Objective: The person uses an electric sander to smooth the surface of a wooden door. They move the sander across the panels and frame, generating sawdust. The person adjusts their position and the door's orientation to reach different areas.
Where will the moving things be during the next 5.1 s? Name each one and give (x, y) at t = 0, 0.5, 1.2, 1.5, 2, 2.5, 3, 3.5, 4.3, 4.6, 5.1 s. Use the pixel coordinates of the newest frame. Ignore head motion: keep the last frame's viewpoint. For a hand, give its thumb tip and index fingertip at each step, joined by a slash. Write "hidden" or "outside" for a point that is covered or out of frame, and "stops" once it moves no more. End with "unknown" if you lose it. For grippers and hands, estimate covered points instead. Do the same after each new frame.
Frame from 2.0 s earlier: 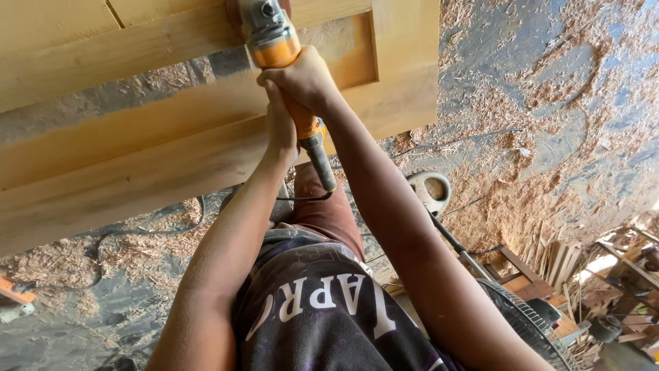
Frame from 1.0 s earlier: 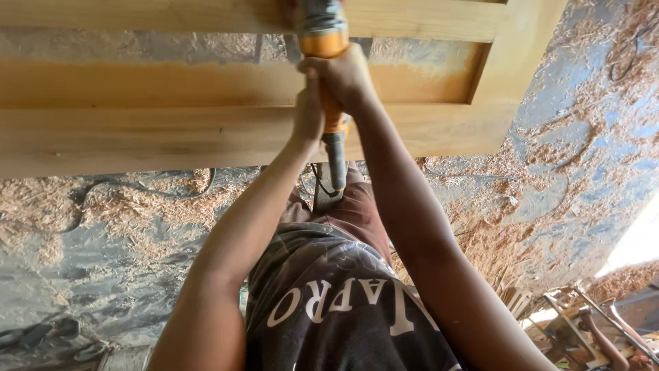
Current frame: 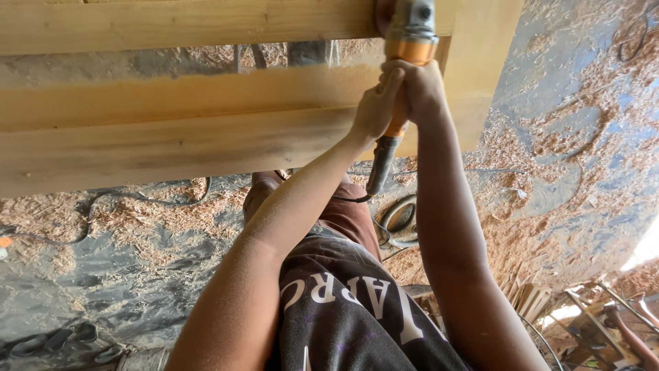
orange electric disc sander with black cord: (406, 74) (330, 84) (399, 83) (317, 81) (184, 79) (221, 85) (188, 79) (315, 96) (418, 82) (378, 76) (192, 79)
left hand: (397, 73)/(405, 100) (311, 80)/(336, 101) (384, 85)/(395, 111) (305, 83)/(327, 98) (162, 78)/(216, 93) (204, 86)/(252, 107) (179, 89)/(224, 97) (304, 90)/(326, 114) (413, 78)/(411, 105) (372, 76)/(380, 101) (179, 83)/(227, 100)
right hand: (391, 66)/(390, 63) (309, 77)/(313, 76) (381, 76)/(380, 75) (297, 72)/(299, 68) (143, 76)/(157, 73) (191, 85)/(201, 80) (155, 83)/(168, 78) (294, 84)/(299, 84) (408, 70)/(407, 66) (363, 67)/(363, 64) (156, 79)/(164, 71)

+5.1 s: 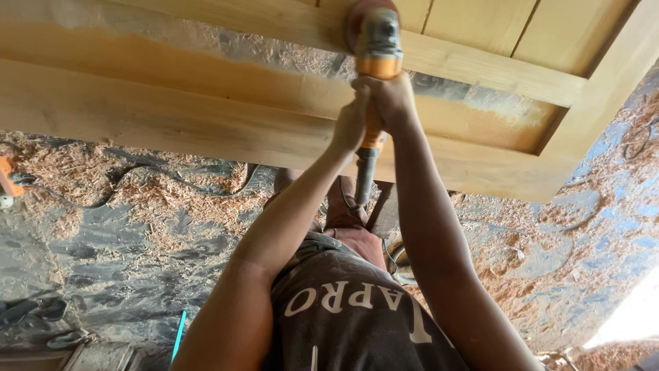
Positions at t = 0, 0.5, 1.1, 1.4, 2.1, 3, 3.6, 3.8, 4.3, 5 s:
orange electric disc sander with black cord: (376, 89) (295, 74) (465, 123) (427, 120) (183, 92) (317, 204) (467, 361) outside (591, 362) outside
left hand: (362, 89)/(378, 112) (283, 82)/(318, 97) (466, 121)/(448, 143) (424, 128)/(418, 132) (213, 197)/(213, 165) (245, 252)/(256, 224) (280, 229)/(276, 224) (270, 215)/(267, 209) (284, 226)/(272, 216) (306, 312)/(299, 316)
right hand: (359, 82)/(362, 77) (275, 74)/(289, 71) (464, 109)/(458, 106) (420, 108)/(418, 97) (137, 103)/(149, 72) (289, 224)/(303, 202) (469, 363)/(474, 344) outside/(501, 370) (608, 369)/(601, 348) outside

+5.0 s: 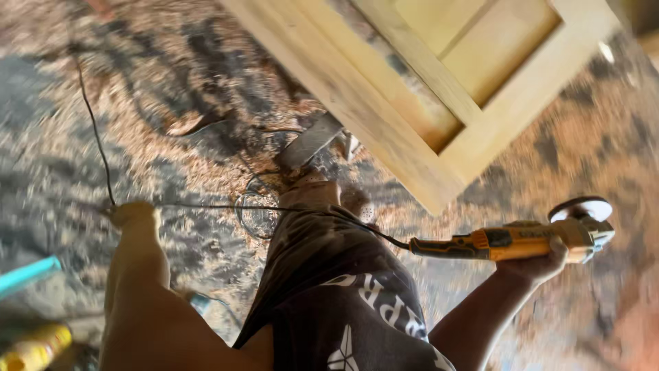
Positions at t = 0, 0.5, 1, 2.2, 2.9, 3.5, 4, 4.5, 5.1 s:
orange electric disc sander with black cord: (533, 240) (567, 216) (614, 202) (635, 43) (574, 22) (537, 49) (570, 18) (569, 23) (559, 19)
left hand: (145, 211)/(133, 213) (282, 283)/(278, 288) (388, 320)/(389, 334) (638, 101)/(607, 104) (578, 77)/(589, 72) (531, 65)/(527, 67) (563, 30)/(568, 44) (567, 29)/(569, 49) (557, 26)/(557, 48)
right hand: (554, 234)/(543, 222) (589, 207)/(575, 190) (635, 193)/(615, 182) (639, 42)/(628, 35) (578, 15)/(564, 15) (542, 51)/(534, 49) (563, 20)/(558, 19) (564, 24)/(559, 23) (560, 17)/(561, 16)

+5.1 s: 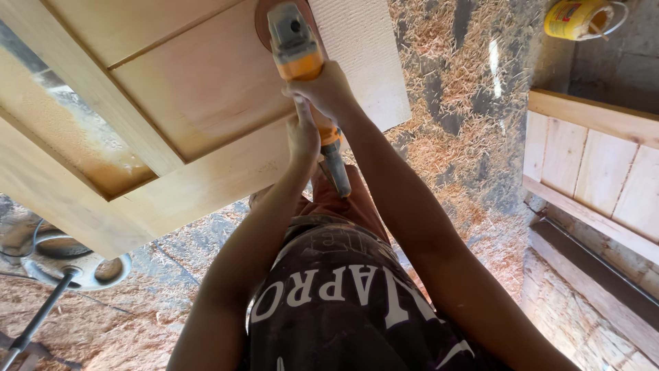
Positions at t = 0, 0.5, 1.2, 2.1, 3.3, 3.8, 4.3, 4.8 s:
orange electric disc sander with black cord: (307, 88) (304, 87) (298, 97) (294, 63) (320, 105) (325, 131) (259, 163) (276, 152)
left hand: (298, 97)/(320, 115) (295, 96)/(314, 120) (289, 108)/(310, 116) (281, 76)/(307, 91) (313, 119)/(328, 134) (322, 140)/(326, 147) (254, 177)/(277, 176) (273, 166)/(295, 172)
right hand: (289, 92)/(297, 89) (285, 91)/(292, 88) (281, 105)/(284, 94) (275, 69)/(281, 67) (299, 115)/(304, 108) (305, 135)/(306, 124) (239, 174)/(242, 166) (256, 165)/(259, 155)

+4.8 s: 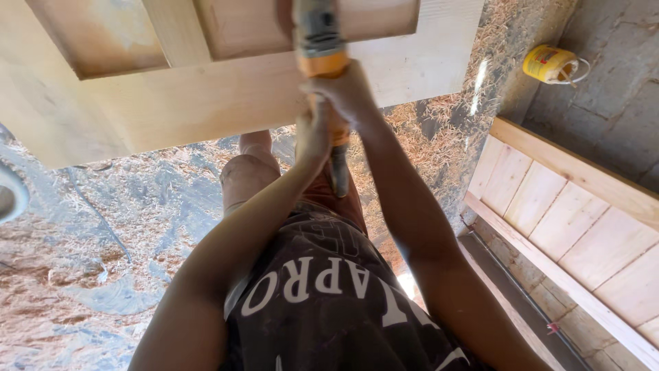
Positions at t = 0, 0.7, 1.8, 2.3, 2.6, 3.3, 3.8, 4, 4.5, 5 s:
orange electric disc sander with black cord: (326, 80) (349, 79) (328, 82) (406, 69) (388, 70) (375, 69) (292, 80) (281, 80) (298, 16) outside
left hand: (319, 95)/(329, 114) (343, 94)/(344, 113) (320, 96)/(327, 118) (404, 82)/(399, 110) (384, 85)/(378, 106) (370, 89)/(365, 109) (289, 100)/(307, 104) (279, 100)/(305, 100) (305, 37)/(343, 34) outside
right hand: (304, 87)/(308, 77) (328, 83)/(329, 74) (303, 89)/(307, 81) (389, 73)/(390, 63) (370, 77)/(369, 64) (351, 77)/(353, 66) (271, 95)/(270, 82) (262, 99)/(262, 82) (288, 44)/(284, 30) outside

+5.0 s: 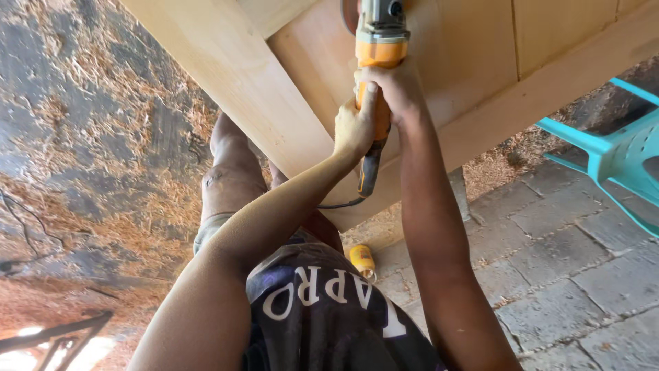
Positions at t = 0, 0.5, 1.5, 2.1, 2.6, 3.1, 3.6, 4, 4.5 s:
orange electric disc sander with black cord: (379, 74) (344, 99) (358, 88) (424, 122) (384, 39) (420, 4) outside (351, 43) outside
left hand: (374, 84)/(370, 107) (340, 113)/(361, 121) (354, 103)/(361, 117) (428, 123)/(398, 139) (377, 31)/(352, 72) outside/(376, 45) outside/(390, 25) (341, 38)/(322, 78) outside/(404, 18)
right hand: (360, 73)/(361, 63) (328, 108)/(328, 91) (343, 96)/(347, 81) (426, 110)/(425, 105) (382, 11)/(385, 8) outside outside (347, 15)/(352, 13) outside

